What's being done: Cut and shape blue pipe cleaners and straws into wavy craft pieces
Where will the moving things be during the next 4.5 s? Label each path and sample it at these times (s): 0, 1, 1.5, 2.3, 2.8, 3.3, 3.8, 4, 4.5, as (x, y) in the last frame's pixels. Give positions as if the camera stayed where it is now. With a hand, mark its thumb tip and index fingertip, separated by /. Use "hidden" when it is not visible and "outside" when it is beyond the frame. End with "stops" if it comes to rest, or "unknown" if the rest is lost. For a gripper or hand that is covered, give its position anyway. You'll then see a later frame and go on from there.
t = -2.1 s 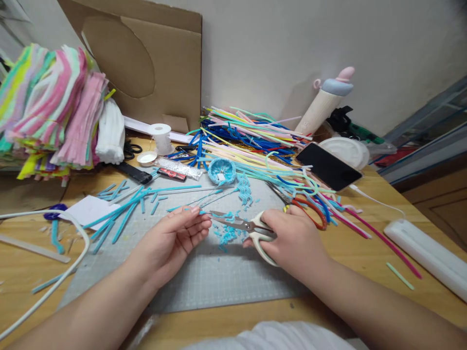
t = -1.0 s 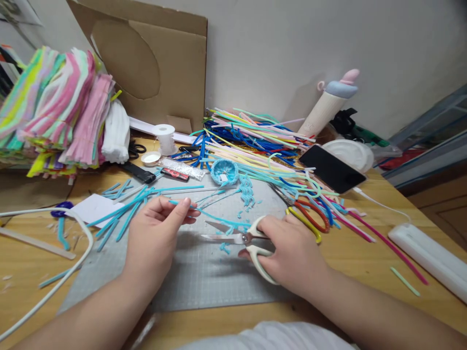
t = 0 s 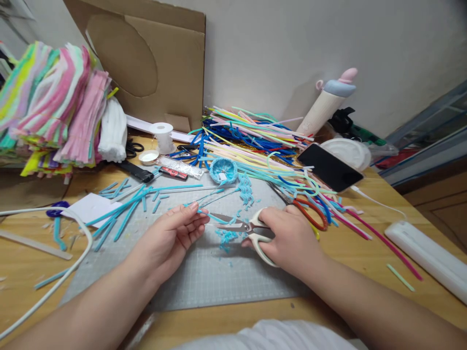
white-handled scissors: (251, 228) (252, 229) (251, 229) (260, 220) (254, 224) (255, 223) (260, 219) (255, 222) (255, 223)
blue pipe cleaner: (209, 216) (209, 215) (208, 217) (209, 217) (205, 210) (209, 205) (201, 209) (202, 208) (208, 210)
left hand: (199, 208)/(199, 210) (201, 210)/(201, 211) (199, 208)/(201, 210) (198, 205)/(195, 211) (187, 198)/(192, 203) (197, 206)/(194, 197) (198, 201)/(195, 204) (199, 200)/(195, 202) (199, 207)/(199, 205)
right hand: (250, 234)/(263, 233) (251, 235)/(263, 234) (251, 235)/(264, 235) (257, 226)/(274, 229) (254, 232)/(267, 230) (254, 230)/(269, 231) (256, 227)/(273, 227) (254, 232)/(267, 229) (254, 232)/(264, 224)

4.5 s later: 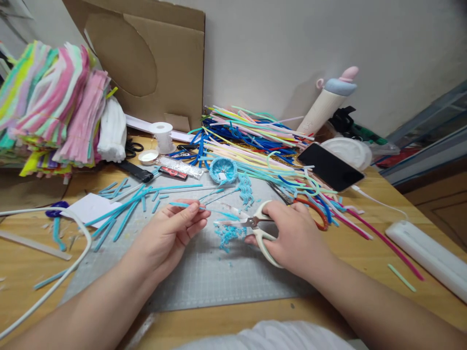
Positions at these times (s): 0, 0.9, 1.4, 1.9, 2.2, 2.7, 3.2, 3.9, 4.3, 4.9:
white-handled scissors: (255, 223) (252, 229) (253, 228) (255, 224) (255, 224) (254, 226) (266, 215) (255, 222) (254, 222) (252, 226)
right hand: (254, 232)/(264, 224) (246, 242)/(265, 237) (248, 240)/(265, 237) (252, 234)/(268, 232) (252, 234)/(267, 231) (251, 238)/(267, 237) (258, 225)/(276, 227) (254, 228)/(265, 225) (253, 231)/(266, 230) (250, 236)/(263, 230)

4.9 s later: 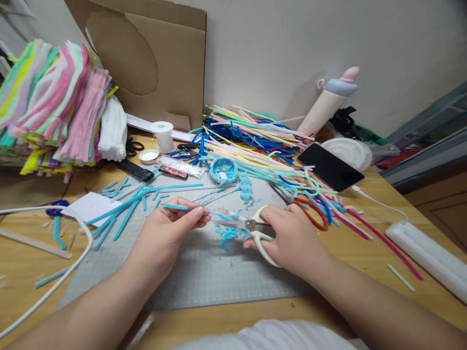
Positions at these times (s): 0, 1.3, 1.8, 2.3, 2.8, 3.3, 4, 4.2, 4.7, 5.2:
white-handled scissors: (252, 226) (253, 226) (253, 226) (260, 219) (255, 219) (253, 224) (252, 227) stops
right hand: (251, 235)/(263, 230) (250, 236)/(265, 232) (249, 237)/(267, 237) (257, 226)/(275, 234) (257, 225)/(267, 223) (254, 231)/(266, 227) (247, 240)/(264, 235) (244, 248)/(267, 239) stops

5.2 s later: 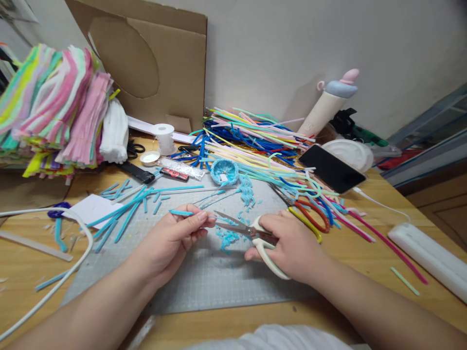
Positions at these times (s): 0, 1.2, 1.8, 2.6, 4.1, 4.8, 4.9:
white-handled scissors: (253, 233) (253, 233) (253, 232) (257, 222) (253, 229) stops
left hand: (211, 214)/(206, 216) (213, 213)/(207, 216) (210, 212)/(204, 216) (204, 206)/(194, 212) (208, 211)/(202, 214) (210, 213)/(204, 219) (209, 213)/(204, 218)
right hand: (244, 255)/(266, 244) (244, 253)/(267, 244) (246, 250)/(269, 245) (257, 231)/(266, 226) (252, 239)/(265, 239) stops

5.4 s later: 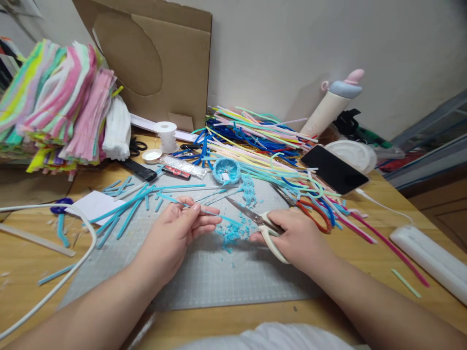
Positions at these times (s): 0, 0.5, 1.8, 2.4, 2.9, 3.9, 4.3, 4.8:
white-handled scissors: (260, 222) (263, 219) (255, 234) (261, 224) (256, 228) stops
blue pipe cleaner: (201, 211) (190, 212) (190, 216) (188, 216) (193, 216) (199, 216) stops
left hand: (206, 205)/(200, 205) (215, 213)/(206, 212) (215, 219)/(204, 218) (214, 216)/(210, 215) (217, 217)/(211, 215) (217, 218)/(214, 218) (218, 221)/(214, 219) (217, 216)/(214, 215)
right hand: (256, 232)/(275, 238) (258, 230)/(272, 227) (245, 258)/(270, 248) (256, 234)/(273, 233) (257, 233)/(267, 232) (257, 234)/(268, 236) (258, 235)/(266, 236) (257, 234)/(272, 241)

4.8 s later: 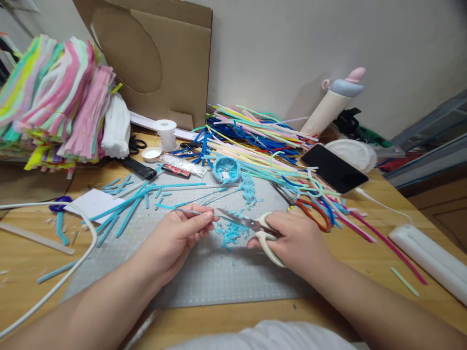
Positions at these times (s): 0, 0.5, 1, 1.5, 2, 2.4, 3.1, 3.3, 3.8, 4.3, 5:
white-handled scissors: (258, 227) (255, 226) (255, 226) (254, 226) (255, 228) (260, 222) (254, 226) (253, 226) (255, 226) (255, 228) (270, 211)
right hand: (257, 233)/(272, 239) (256, 233)/(266, 233) (258, 232)/(266, 233) (256, 231)/(265, 232) (255, 233)/(268, 237) (258, 230)/(276, 238) (256, 231)/(266, 232) (258, 230)/(267, 233) (258, 231)/(269, 236) (255, 234)/(266, 236) (261, 222)/(281, 227)

